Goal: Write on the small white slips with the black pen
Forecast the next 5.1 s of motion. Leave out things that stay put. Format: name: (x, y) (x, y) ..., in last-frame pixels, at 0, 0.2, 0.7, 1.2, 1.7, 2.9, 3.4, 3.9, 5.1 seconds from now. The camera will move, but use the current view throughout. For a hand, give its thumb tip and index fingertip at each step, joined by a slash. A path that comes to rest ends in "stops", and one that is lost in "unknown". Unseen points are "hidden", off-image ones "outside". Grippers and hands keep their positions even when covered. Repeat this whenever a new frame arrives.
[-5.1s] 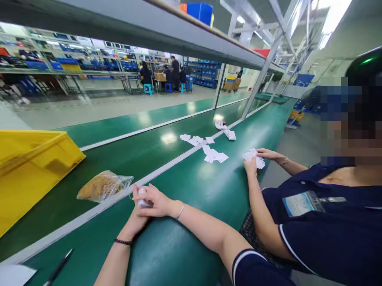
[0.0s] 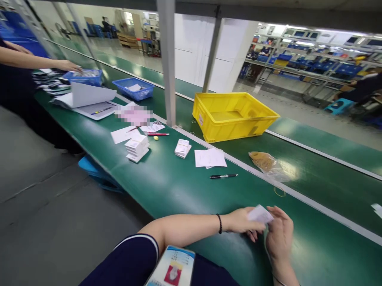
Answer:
stack of small white slips: (260, 215) (247, 207) (249, 211) (248, 209) (244, 207) (249, 211) (238, 191) (242, 196) (247, 209)
small white slips: hidden hidden hidden hidden hidden hidden (255, 223) (251, 223) (260, 229)
left hand: (263, 224)/(260, 215) (253, 203)/(255, 216) (258, 211)/(253, 212) (256, 214)/(251, 209) (254, 215)/(248, 205) (255, 215)/(253, 213) (247, 196)/(243, 194) (249, 196)/(245, 196) (257, 216)/(252, 207)
right hand: (270, 213)/(266, 207) (269, 208)/(263, 212) (265, 209)/(261, 216) (264, 210)/(260, 217) (257, 212)/(256, 217) (267, 212)/(263, 220) (265, 216)/(262, 219) (262, 219)/(261, 220) (260, 214)/(258, 218)

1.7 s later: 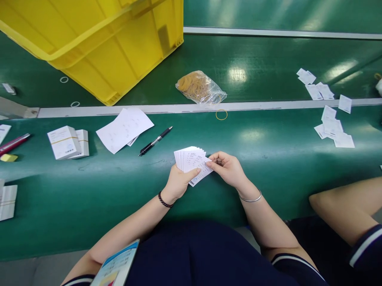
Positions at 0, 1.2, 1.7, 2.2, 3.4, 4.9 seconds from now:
stack of small white slips: (193, 164) (197, 169) (178, 154) (183, 157) (194, 167) (197, 170)
left hand: (203, 169)/(198, 157) (202, 171)/(204, 163) (187, 156)/(187, 151) (188, 156)/(190, 151) (203, 171)/(201, 159) (206, 174)/(204, 163)
right hand: (205, 163)/(209, 164) (211, 160)/(214, 166) (212, 164)/(213, 164) (216, 159)/(216, 160) (207, 165)/(210, 165) (210, 162)/(211, 163)

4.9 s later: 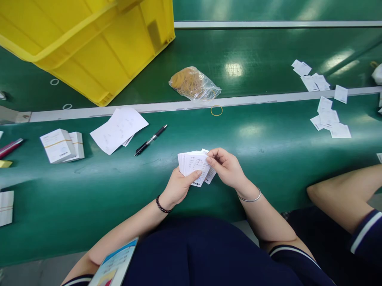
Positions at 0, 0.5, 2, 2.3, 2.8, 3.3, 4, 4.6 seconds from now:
stack of small white slips: (193, 167) (191, 165) (192, 166) (192, 166) (184, 159) (192, 167) (172, 154) (193, 167)
small white slips: hidden hidden hidden hidden (207, 166) (210, 175) hidden hidden
small white slips: hidden hidden hidden hidden hidden hidden (206, 168) (209, 176)
left hand: (202, 170)/(200, 160) (202, 171)/(198, 158) (195, 165)/(197, 161) (197, 165)/(197, 159) (183, 156)/(190, 154) (194, 165)/(199, 165) (180, 153)/(182, 150) (196, 167)/(200, 166)
right hand: (206, 158)/(208, 160) (205, 159)/(207, 163) (205, 158)/(208, 162) (205, 161)/(209, 162) (215, 155)/(214, 155) (206, 160)/(209, 162) (213, 158)/(216, 162) (205, 159)/(207, 161)

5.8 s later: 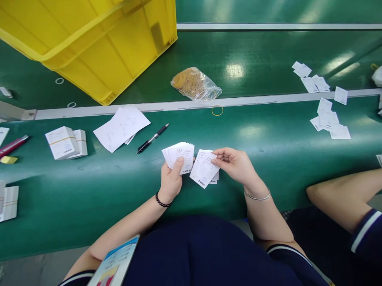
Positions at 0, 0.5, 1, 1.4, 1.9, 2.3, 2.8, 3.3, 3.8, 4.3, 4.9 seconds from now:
stack of small white slips: (180, 156) (193, 166) (194, 167) (190, 164) (183, 158) (193, 166) (192, 165) (176, 154) (186, 160) (195, 166) (172, 152)
small white slips: (204, 168) (211, 175) (211, 175) (211, 175) hidden hidden hidden hidden hidden hidden hidden
small white slips: hidden hidden hidden hidden (208, 166) (210, 175) (210, 175) hidden hidden hidden hidden
small white slips: hidden hidden hidden hidden hidden hidden hidden (201, 167) (209, 165) (211, 175) hidden
left hand: (185, 157)/(187, 152) (197, 166)/(199, 162) (199, 169)/(199, 163) (199, 167)/(196, 159) (183, 156)/(189, 153) (195, 165)/(200, 163) (198, 165)/(198, 161) (184, 155)/(182, 149) (190, 159)/(194, 156) (199, 167)/(200, 162) (173, 150)/(178, 146)
right hand: (211, 161)/(209, 157) (210, 155)/(211, 159) (206, 158)/(210, 163) (204, 159)/(208, 162) (213, 154)/(218, 156) (206, 156)/(210, 163) (205, 158)/(206, 159) (211, 160)/(210, 157) (216, 154)/(214, 155) (206, 158)/(211, 163) (215, 157)/(212, 157)

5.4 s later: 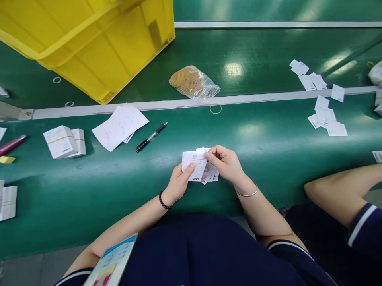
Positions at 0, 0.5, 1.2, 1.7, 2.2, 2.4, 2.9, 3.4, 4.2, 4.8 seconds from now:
stack of small white slips: (194, 164) (192, 163) (166, 149) (192, 163) (193, 164) (191, 163) (185, 158) (193, 164) (183, 156) (192, 163)
small white slips: hidden hidden (206, 165) (210, 173) (210, 173) (210, 173) hidden hidden hidden hidden
small white slips: hidden hidden hidden hidden hidden hidden (206, 168) (205, 181) hidden hidden
left hand: (194, 162)/(200, 161) (196, 163)/(199, 160) (173, 150)/(175, 144) (193, 161)/(199, 159) (196, 164)/(198, 161) (192, 160)/(192, 155) (186, 156)/(193, 155) (196, 164)/(199, 162) (185, 153)/(189, 151) (197, 163)/(196, 159)
right hand: (205, 153)/(208, 158) (204, 156)/(206, 158) (213, 155)/(216, 157) (208, 153)/(210, 158) (205, 156)/(208, 160) (207, 155)/(208, 157) (210, 153)/(212, 156) (205, 156)/(208, 160) (212, 155)/(212, 158) (204, 157)/(203, 156)

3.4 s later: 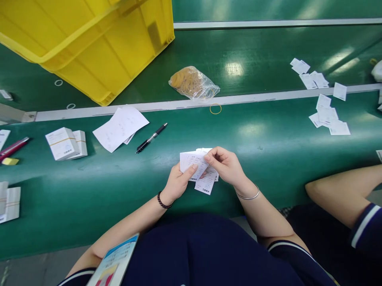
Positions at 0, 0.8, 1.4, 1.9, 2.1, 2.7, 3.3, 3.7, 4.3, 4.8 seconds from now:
stack of small white slips: (193, 164) (183, 157) (192, 163) (173, 152) (177, 154) (194, 164) (175, 153) (193, 164) (194, 163) (171, 150)
small white slips: hidden hidden hidden hidden hidden hidden (208, 166) (211, 174) (211, 174) hidden
left hand: (196, 165)/(199, 163) (185, 154)/(189, 152) (197, 164)/(197, 160) (177, 150)/(181, 149) (177, 150)/(183, 149) (194, 163)/(199, 162) (176, 151)/(181, 147) (193, 162)/(198, 160) (197, 165)/(197, 159) (186, 154)/(181, 147)
right hand: (205, 157)/(208, 161) (212, 156)/(213, 158) (205, 158)/(204, 156) (214, 161)/(211, 159) (216, 160)/(213, 157) (205, 156)/(209, 161) (215, 158)/(215, 160) (207, 155)/(209, 158) (203, 157)/(205, 159) (214, 158)/(210, 157)

